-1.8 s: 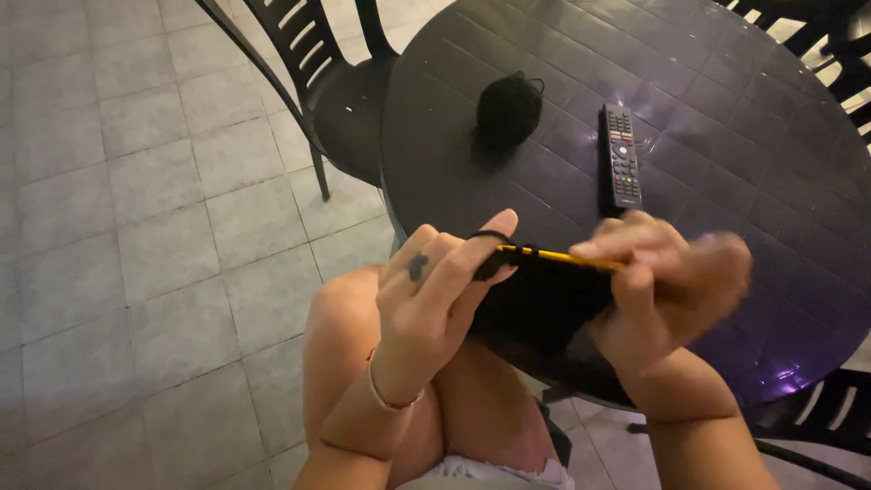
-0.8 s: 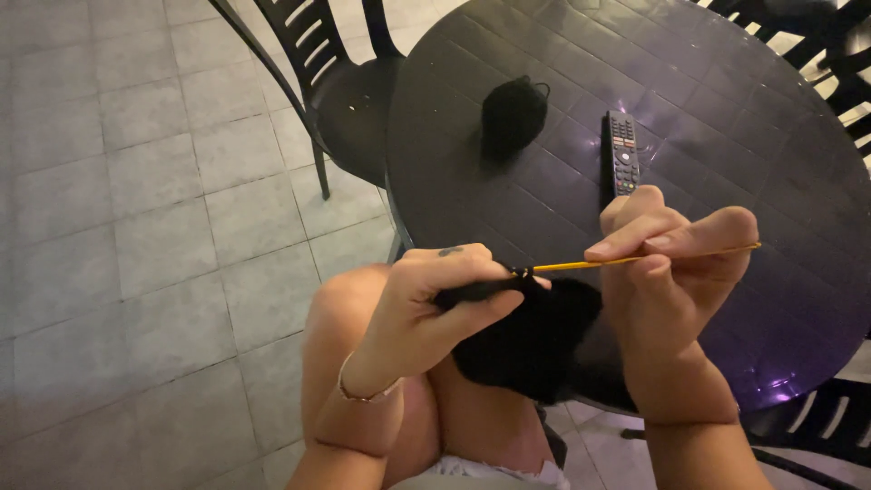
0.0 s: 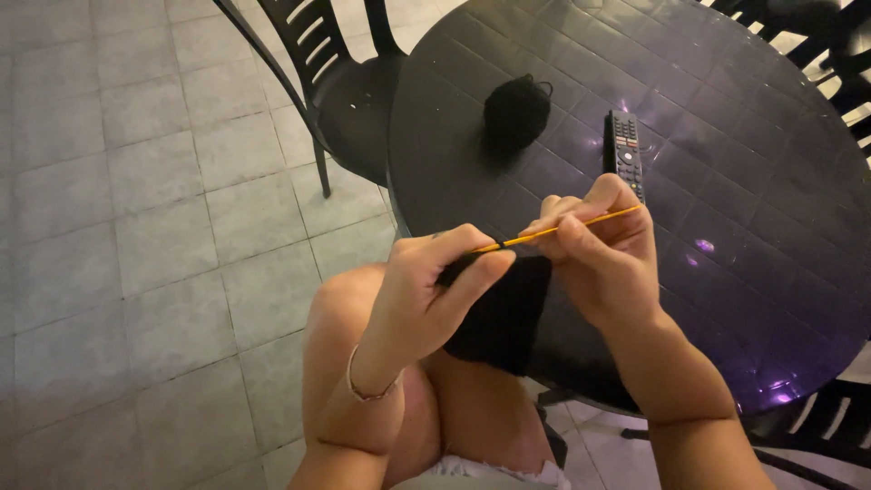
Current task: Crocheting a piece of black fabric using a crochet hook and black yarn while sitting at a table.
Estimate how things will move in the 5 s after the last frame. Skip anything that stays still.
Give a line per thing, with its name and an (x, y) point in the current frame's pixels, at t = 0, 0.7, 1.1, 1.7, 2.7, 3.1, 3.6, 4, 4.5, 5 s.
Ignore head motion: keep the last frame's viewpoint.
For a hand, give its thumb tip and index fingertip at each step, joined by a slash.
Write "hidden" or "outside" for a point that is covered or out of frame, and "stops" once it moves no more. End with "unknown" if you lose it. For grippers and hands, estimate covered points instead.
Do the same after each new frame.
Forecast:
yellow crochet hook: (558, 229) (322, 195) (30, 170) (98, 200) (557, 165) (513, 143) (554, 151) (566, 157) (623, 206) (529, 258)
black crocheted fabric: (501, 313) (352, 311) (219, 285) (284, 306) (515, 291) (491, 247) (502, 254) (518, 269) (518, 268) (496, 250)
ball of black yarn: (517, 113) (529, 133) (582, 185) (571, 195) (591, 140) stops
left hand: (505, 257)/(490, 275) (216, 241)/(263, 267) (50, 269)/(103, 298) (53, 289)/(122, 267) (480, 204)/(479, 227) (450, 182)/(456, 201) (475, 176)/(486, 212) (472, 191)/(487, 228) (474, 208)/(492, 226) (502, 220)/(495, 215)
right hand: (562, 224)/(581, 233) (598, 207)/(597, 210) (818, 152)/(800, 103) (546, 210)/(557, 174) (514, 207)/(532, 228) (506, 225)/(504, 196) (536, 159)/(505, 144) (573, 147)/(560, 157) (598, 198)/(618, 201) (510, 252)/(528, 269)

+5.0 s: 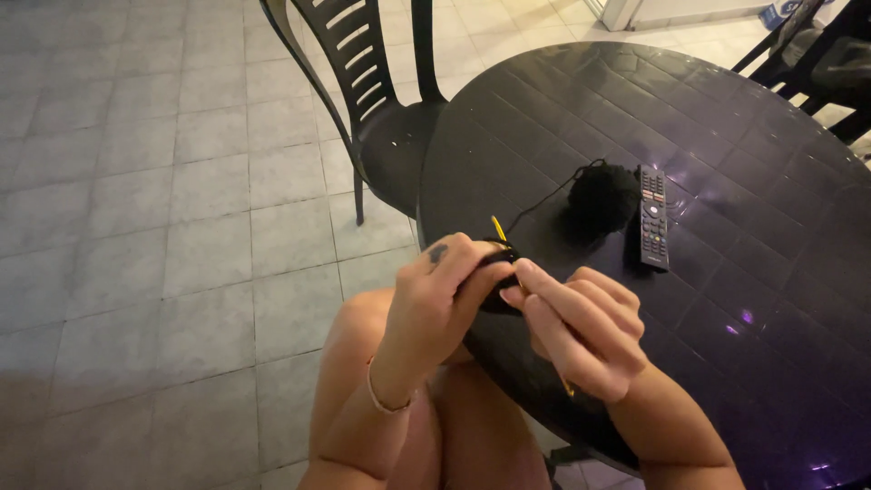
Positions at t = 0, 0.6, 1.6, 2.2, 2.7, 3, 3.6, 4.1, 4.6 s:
yellow crochet hook: (531, 299) (617, 271) (545, 293) (613, 264) (581, 248) (584, 259) (580, 326) (562, 296) (609, 265)
black crocheted fabric: (501, 289) (509, 328) (514, 300) (503, 362) (482, 372) (494, 316) (498, 290) (512, 312) (493, 326)
left hand: (509, 262)/(503, 257) (493, 276)/(504, 272) (486, 270)/(516, 254) (505, 303)/(513, 299) (497, 301)/(497, 318) (511, 291)/(509, 287) (510, 281)/(512, 267) (524, 287)/(525, 272) (507, 290)/(517, 270)
right hand: (513, 292)/(529, 310) (621, 273)/(637, 268) (537, 307)/(562, 324) (620, 261)/(632, 258) (588, 234)/(601, 241) (587, 252)/(606, 259) (585, 330)/(586, 348) (552, 301)/(564, 306) (609, 258)/(632, 261)

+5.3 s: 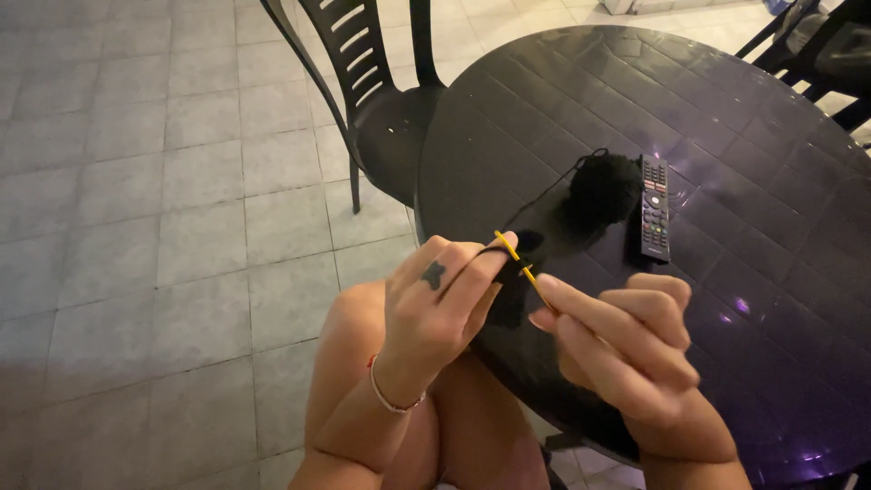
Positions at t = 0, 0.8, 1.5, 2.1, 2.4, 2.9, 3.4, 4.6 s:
yellow crochet hook: (553, 310) (547, 292) (615, 263) (561, 253) (611, 264) (569, 327) (585, 288) (553, 298)
black crocheted fabric: (509, 279) (515, 285) (491, 361) (497, 326) (493, 333) (504, 276) (509, 327) (513, 303)
left hand: (499, 256)/(505, 249) (513, 271)/(518, 250) (506, 311)/(519, 309) (512, 298)/(524, 288) (510, 290)/(520, 271) (514, 274)/(513, 244) (520, 286)/(527, 256) (527, 283)/(524, 267)
right hand: (552, 305)/(565, 330) (545, 296)/(556, 312) (622, 262)/(636, 256) (571, 239)/(589, 251) (615, 253)/(632, 258) (570, 331)/(586, 348) (584, 293)/(608, 294) (540, 300)/(563, 315)

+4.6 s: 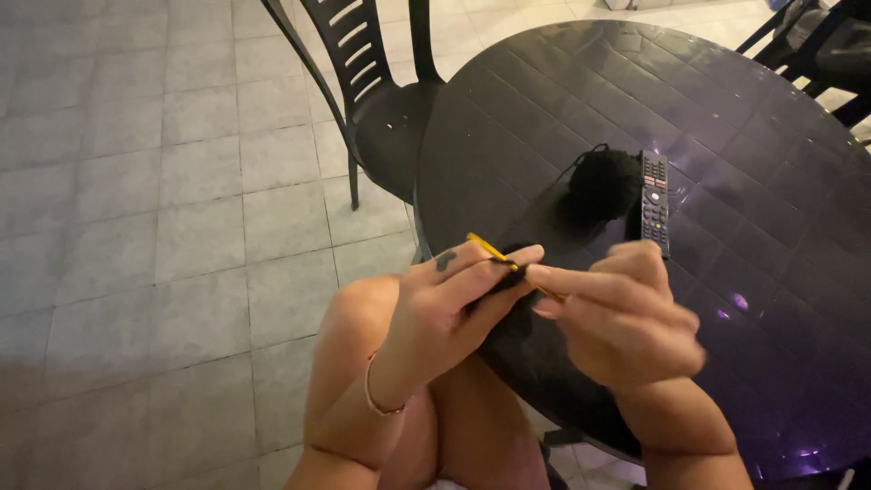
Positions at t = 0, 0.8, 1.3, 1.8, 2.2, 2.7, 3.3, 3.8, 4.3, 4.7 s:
yellow crochet hook: (555, 294) (614, 267) (611, 262) (596, 321) (568, 329) (559, 286) (620, 266) (587, 281) (548, 296) (563, 318)
black crocheted fabric: (514, 299) (475, 385) (496, 327) (502, 297) (493, 259) (511, 309) (492, 332) (502, 277) (512, 283) (492, 250)
left hand: (528, 279)/(526, 263) (508, 329)/(525, 335) (519, 295)/(535, 281) (514, 277)/(528, 254) (508, 262)/(513, 236) (521, 277)/(529, 257) (513, 291)/(529, 272) (516, 269)/(525, 247) (518, 269)/(523, 243) (513, 259)/(503, 240)
right hand: (541, 296)/(565, 311) (622, 256)/(643, 258) (614, 253)/(635, 254) (594, 315)/(621, 332) (572, 326)/(592, 354) (557, 294)/(585, 296) (626, 251)/(649, 260) (596, 280)/(621, 286) (542, 300)/(564, 315) (564, 313)/(587, 335)

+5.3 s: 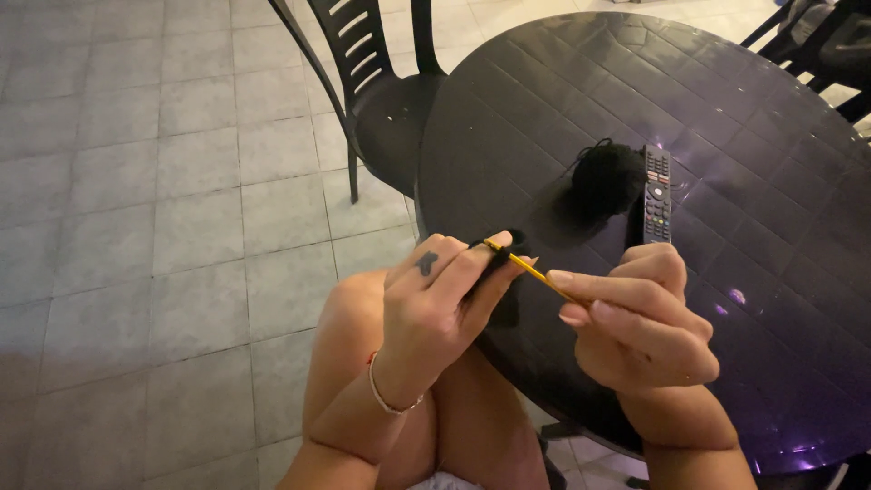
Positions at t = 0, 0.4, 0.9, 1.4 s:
yellow crochet hook: (572, 301) (546, 321) (575, 276) (617, 254)
black crocheted fabric: (501, 272) (490, 242) (507, 331) (490, 363)
left hand: (524, 260)/(500, 248) (525, 252)/(490, 244) (532, 287)/(535, 271) (525, 311)/(529, 322)
right hand: (570, 308)/(602, 315) (549, 313)/(554, 332) (571, 285)/(600, 278) (628, 250)/(636, 246)

